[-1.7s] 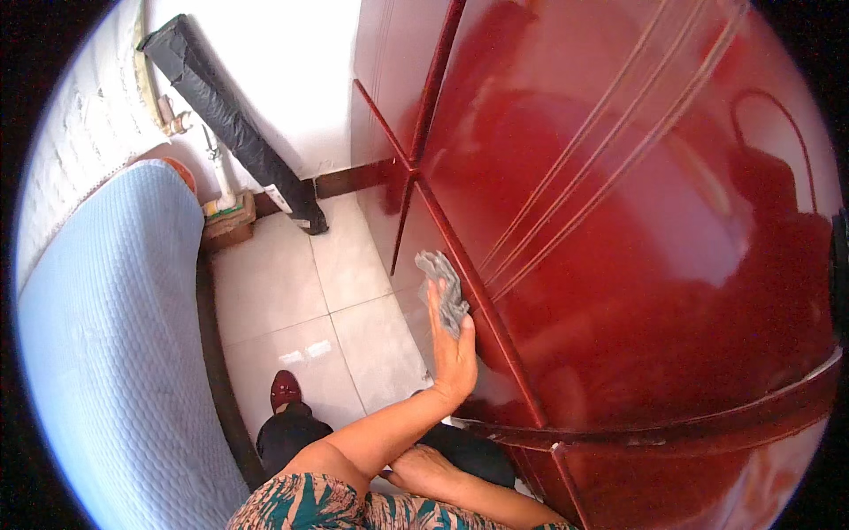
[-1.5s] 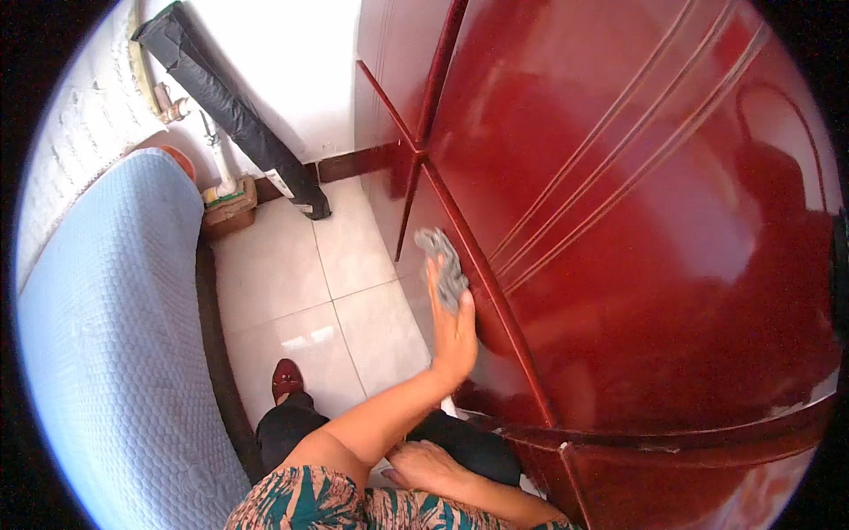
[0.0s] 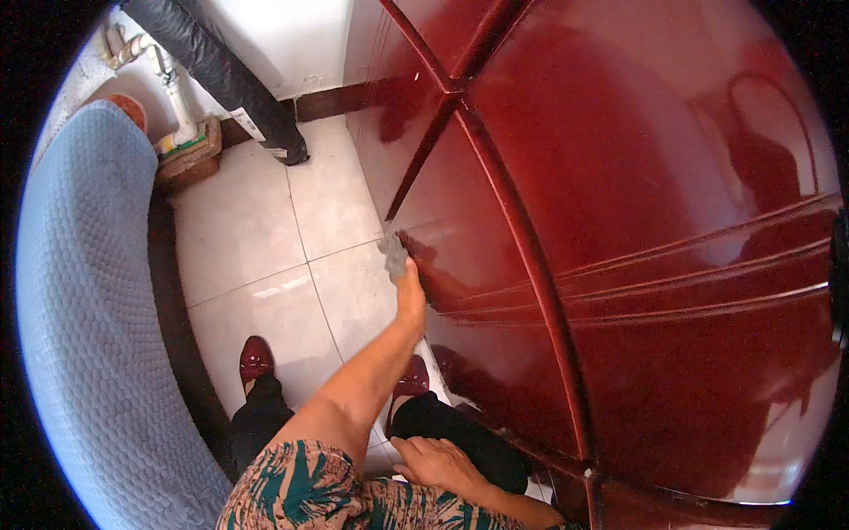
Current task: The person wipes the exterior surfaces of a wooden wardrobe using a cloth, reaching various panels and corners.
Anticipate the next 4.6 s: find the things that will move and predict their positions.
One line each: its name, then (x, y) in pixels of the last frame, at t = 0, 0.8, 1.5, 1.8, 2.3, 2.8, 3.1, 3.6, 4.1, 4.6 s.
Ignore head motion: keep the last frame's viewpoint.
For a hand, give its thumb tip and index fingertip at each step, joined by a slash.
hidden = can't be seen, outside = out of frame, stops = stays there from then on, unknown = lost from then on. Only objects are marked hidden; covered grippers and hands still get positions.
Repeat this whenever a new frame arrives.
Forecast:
gray cleaning cloth: (394, 256) (508, 304) (420, 327) (433, 354) (523, 396) (551, 328) (453, 176) (446, 192) (461, 267) (458, 299)
left hand: (405, 259)/(410, 268) (534, 361)/(512, 302) (430, 321)/(446, 330) (443, 336)/(466, 344) (530, 363)/(546, 357) (582, 380)/(528, 320) (484, 211)/(468, 182) (478, 221)/(436, 180) (496, 309)/(459, 269) (494, 326)/(447, 295)
right hand: (396, 470)/(394, 441) (399, 476)/(398, 448) (393, 476)/(394, 452) (391, 477)/(390, 460) (375, 448)/(367, 429) (382, 433)/(380, 414) (381, 466)/(383, 446) (385, 473)/(378, 446) (394, 472)/(391, 449) (400, 474)/(399, 445)

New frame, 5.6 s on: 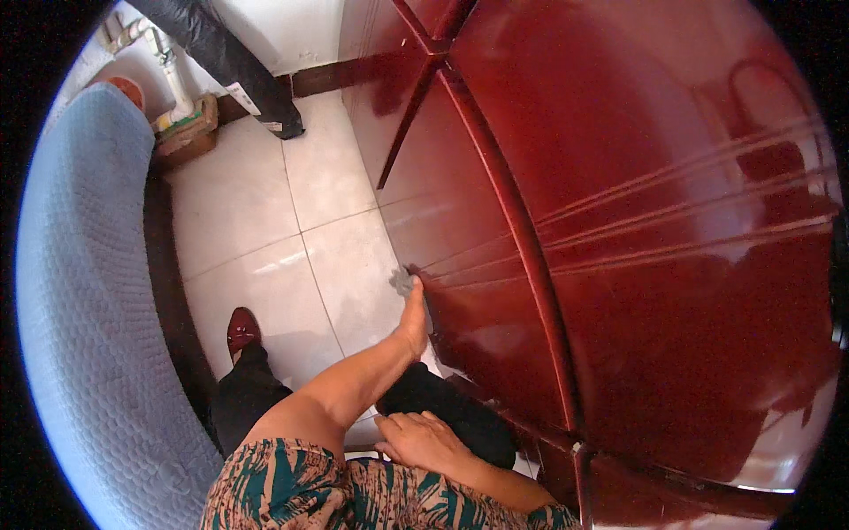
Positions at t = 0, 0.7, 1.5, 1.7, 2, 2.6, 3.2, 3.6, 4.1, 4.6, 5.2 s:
gray cleaning cloth: (403, 281) (486, 371) (516, 361) (531, 371) (511, 316) (445, 270) (409, 298) (467, 257) (445, 146) (469, 226) (402, 243)
left hand: (414, 277)/(435, 287) (493, 326)/(510, 337) (520, 387)/(494, 339) (531, 394)/(508, 347) (506, 334)/(476, 295) (447, 290)/(425, 262) (414, 301)/(414, 290) (476, 305)/(445, 260) (458, 200)/(428, 150) (486, 258)/(446, 201) (417, 255)/(404, 250)
right hand: (378, 447)/(383, 426) (361, 422)/(353, 403) unknown

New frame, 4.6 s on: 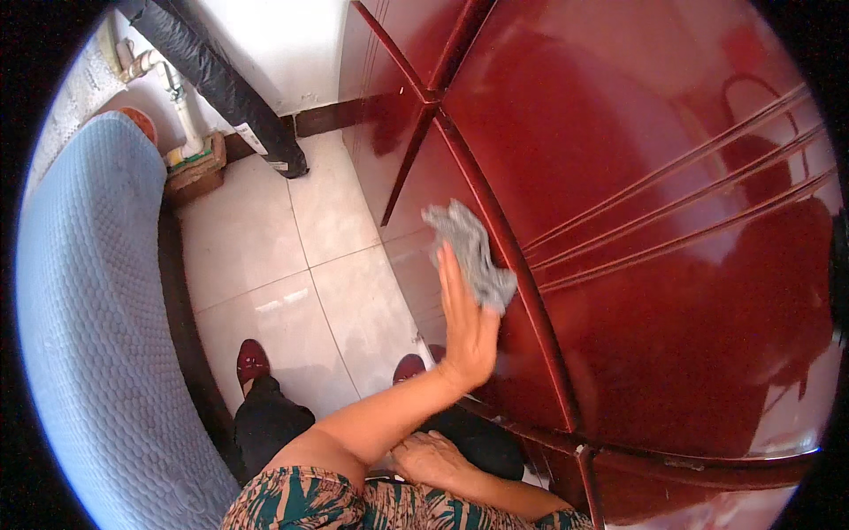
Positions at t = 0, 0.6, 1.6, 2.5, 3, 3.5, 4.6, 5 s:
gray cleaning cloth: (474, 254) (412, 274) (406, 280) (399, 373) (380, 382) (404, 356) (463, 318) (445, 349)
left hand: (490, 282)/(452, 233) (427, 285)/(414, 281) (417, 289)/(407, 286) (407, 388)/(410, 374) (381, 391)/(383, 376) (386, 370)/(389, 358) (364, 351)/(362, 307) (369, 359)/(370, 317)

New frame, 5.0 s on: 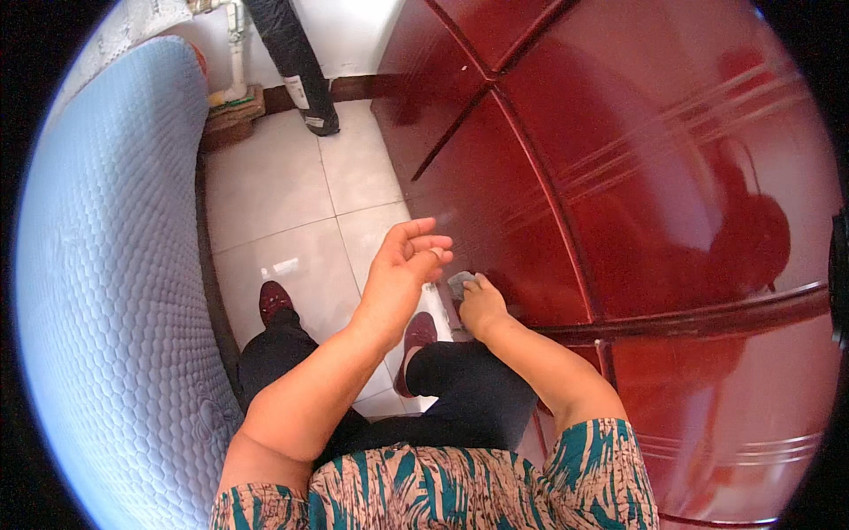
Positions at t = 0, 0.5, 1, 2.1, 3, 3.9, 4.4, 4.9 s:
gray cleaning cloth: (462, 288) (452, 232) (461, 298) (460, 303) (584, 257) (535, 79) (668, 206) (596, 187)
left hand: (441, 248)/(433, 224) (438, 245)/(437, 221) (442, 236)/(442, 218) (442, 240)/(443, 220) (443, 244)/(444, 227) (459, 254)/(459, 238) (447, 255)/(449, 241) (441, 255)/(444, 241)
right hand: (466, 311)/(468, 302) (447, 270)/(443, 252) (472, 323)/(471, 312) (465, 329)/(462, 317) (573, 298)/(578, 256) (528, 120)/(526, 81) (652, 253)/(666, 202) (582, 235)/(582, 190)

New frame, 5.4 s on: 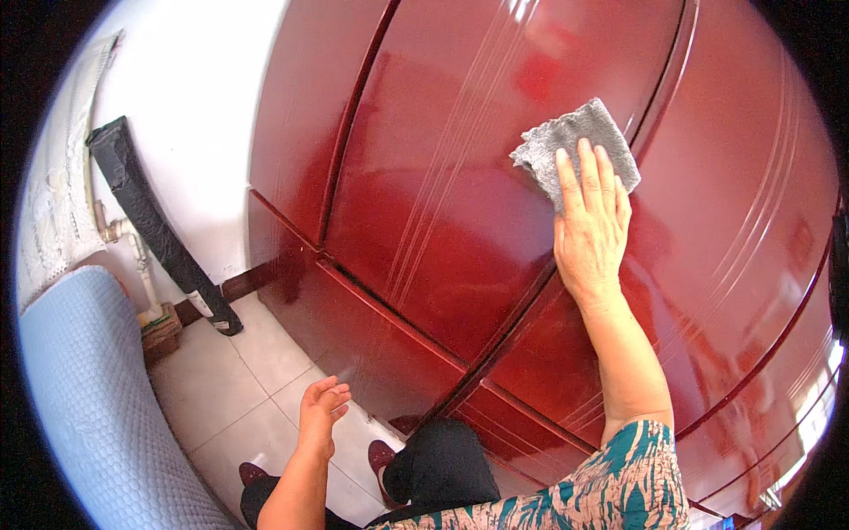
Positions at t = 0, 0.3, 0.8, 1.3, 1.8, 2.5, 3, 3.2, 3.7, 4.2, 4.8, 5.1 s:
gray cleaning cloth: (577, 154) (452, 321) (552, 84) (385, 235) (350, 132) (373, 156) (353, 289) (339, 308) (268, 373) (262, 370) (277, 408) (270, 427)
left hand: (337, 391)/(335, 380) (328, 391)/(327, 380) (333, 394)/(331, 384) (344, 403)/(346, 391) (366, 439)/(369, 424) (376, 421)/(380, 408) (367, 413)/(368, 396) (333, 457)/(333, 436) (176, 488)/(176, 461) (135, 464)/(135, 440) (143, 463)/(143, 441) (162, 459)/(163, 437)
right hand: (567, 211)/(556, 164) (472, 353)/(448, 322) (510, 139)/(526, 86) (404, 268)/(379, 241) (357, 185)/(341, 146) (376, 199)/(364, 163) (358, 317)/(349, 301) (342, 334)/(333, 321) (282, 368)/(281, 363) (274, 364)/(276, 362) (284, 404)/(287, 400) (283, 426)/(284, 420)

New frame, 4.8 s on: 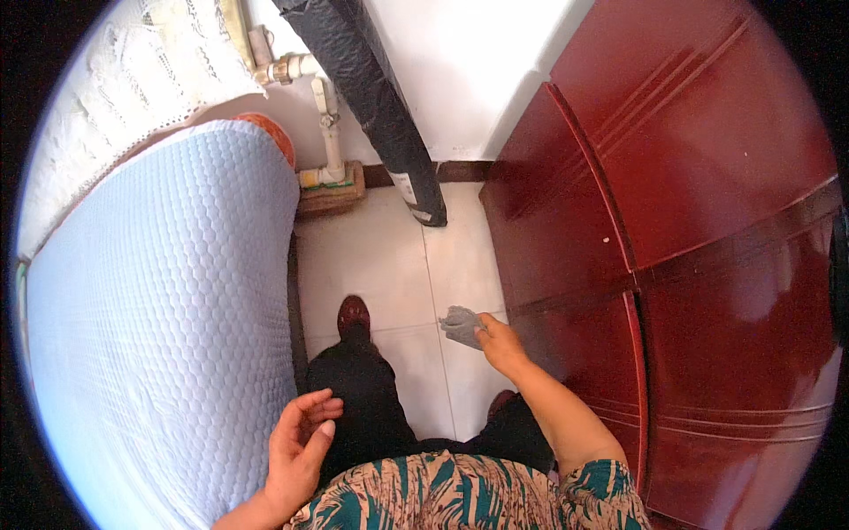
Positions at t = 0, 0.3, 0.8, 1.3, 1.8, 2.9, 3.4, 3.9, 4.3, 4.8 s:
gray cleaning cloth: (463, 326) (460, 355) (457, 355) (441, 278) (482, 281) (531, 178) (580, 235) (572, 206) (555, 133) (499, 212)
left hand: (330, 428)/(328, 396) (362, 423)/(363, 393) (359, 351)/(365, 317) (319, 323)/(317, 285) (371, 333)/(379, 295) (538, 197)/(531, 191) (583, 266)/(579, 223) (580, 234)/(559, 199) (564, 155)/(543, 138) (506, 215)/(507, 224)
right hand: (475, 328)/(475, 320) (477, 361)/(475, 349) (477, 363)/(473, 346) (461, 287)/(456, 275) (498, 287)/(491, 278) (511, 351)/(506, 340) (515, 361)/(511, 349) (464, 360)/(465, 342) (461, 372)/(458, 354) (462, 376)/(461, 361)

